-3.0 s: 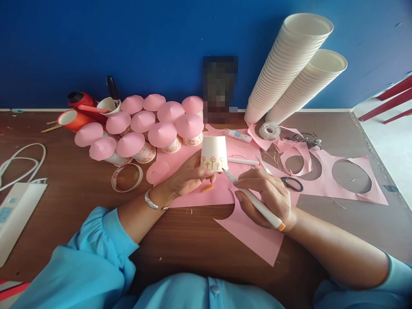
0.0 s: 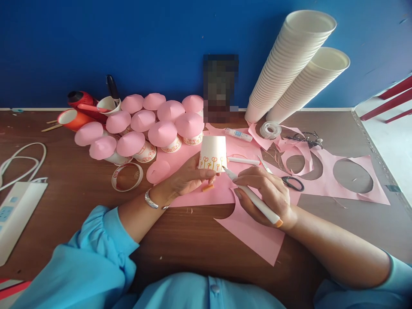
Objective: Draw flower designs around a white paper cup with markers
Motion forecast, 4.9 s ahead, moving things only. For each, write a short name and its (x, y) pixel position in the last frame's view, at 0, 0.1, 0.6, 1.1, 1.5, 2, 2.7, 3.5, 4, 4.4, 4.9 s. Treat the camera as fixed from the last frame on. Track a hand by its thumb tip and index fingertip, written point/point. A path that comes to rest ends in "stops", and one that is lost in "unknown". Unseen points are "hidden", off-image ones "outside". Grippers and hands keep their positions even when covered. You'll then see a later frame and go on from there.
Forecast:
left hand: (220, 173)/(219, 165) (222, 175)/(218, 165) (224, 178)/(219, 167) (223, 179)/(219, 166) (217, 169)/(222, 155) (221, 175)/(220, 167) (221, 175)/(220, 167) (219, 173)/(220, 165) (213, 166)/(218, 160) (217, 171)/(219, 164) (220, 173)/(220, 165)

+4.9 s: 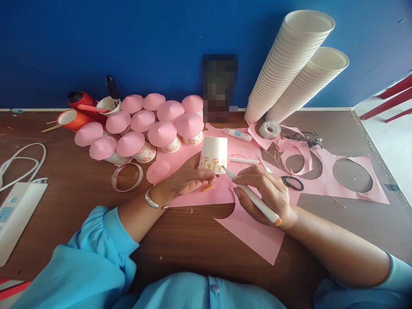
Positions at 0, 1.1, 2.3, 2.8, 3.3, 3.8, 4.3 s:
left hand: (220, 173)/(220, 164) (213, 164)/(219, 159) (221, 175)/(219, 167) (218, 173)/(218, 166) (215, 170)/(217, 163) (217, 174)/(219, 166) (210, 168)/(218, 162)

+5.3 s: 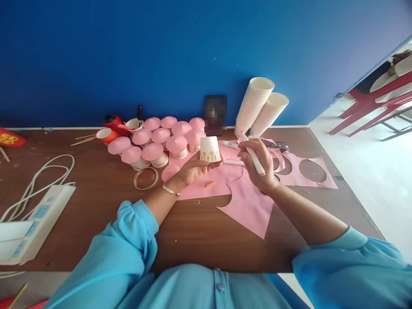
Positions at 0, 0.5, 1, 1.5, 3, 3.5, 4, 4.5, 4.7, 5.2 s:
white paper cup with flower drawings: (210, 149) (200, 149) (203, 158) (204, 163) (204, 160) (203, 161) stops
white marker with orange end: (253, 155) (265, 162) (226, 159) (223, 161) (236, 176) (224, 129) (223, 128) (229, 151) (238, 156) (239, 171)
left hand: (211, 162)/(216, 150) (192, 161)/(205, 148) (195, 168)/(210, 158) (205, 177)/(210, 165) (205, 174)/(206, 164) (203, 173)/(207, 161) (204, 173)/(208, 162) (205, 172)/(209, 159) (204, 172)/(206, 162) (203, 171)/(205, 163)
right hand: (240, 153)/(238, 147) (257, 154)/(250, 148) (204, 178)/(214, 146) (207, 178)/(209, 152) (225, 176)/(218, 171) (223, 132)/(214, 130) (225, 133)/(215, 131) (228, 151)/(215, 147) (226, 161)/(220, 149) (234, 175)/(220, 160)

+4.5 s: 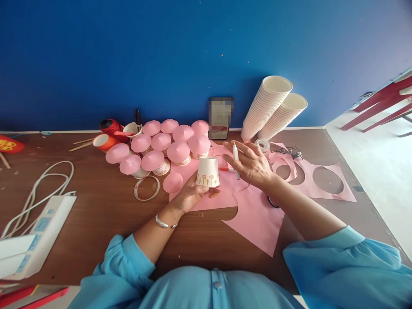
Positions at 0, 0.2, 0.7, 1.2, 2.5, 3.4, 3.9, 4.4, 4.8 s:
white marker with orange end: (236, 160) (247, 171) (250, 194) (245, 201) (246, 206) stops
left hand: (210, 187)/(213, 170) (209, 187)/(211, 173) (208, 185)/(210, 175) (210, 189)/(213, 172) (212, 188)/(215, 178) stops
right hand: (234, 160)/(220, 157) (233, 174)/(227, 164) (244, 198)/(228, 178) (232, 198)/(227, 194) stops

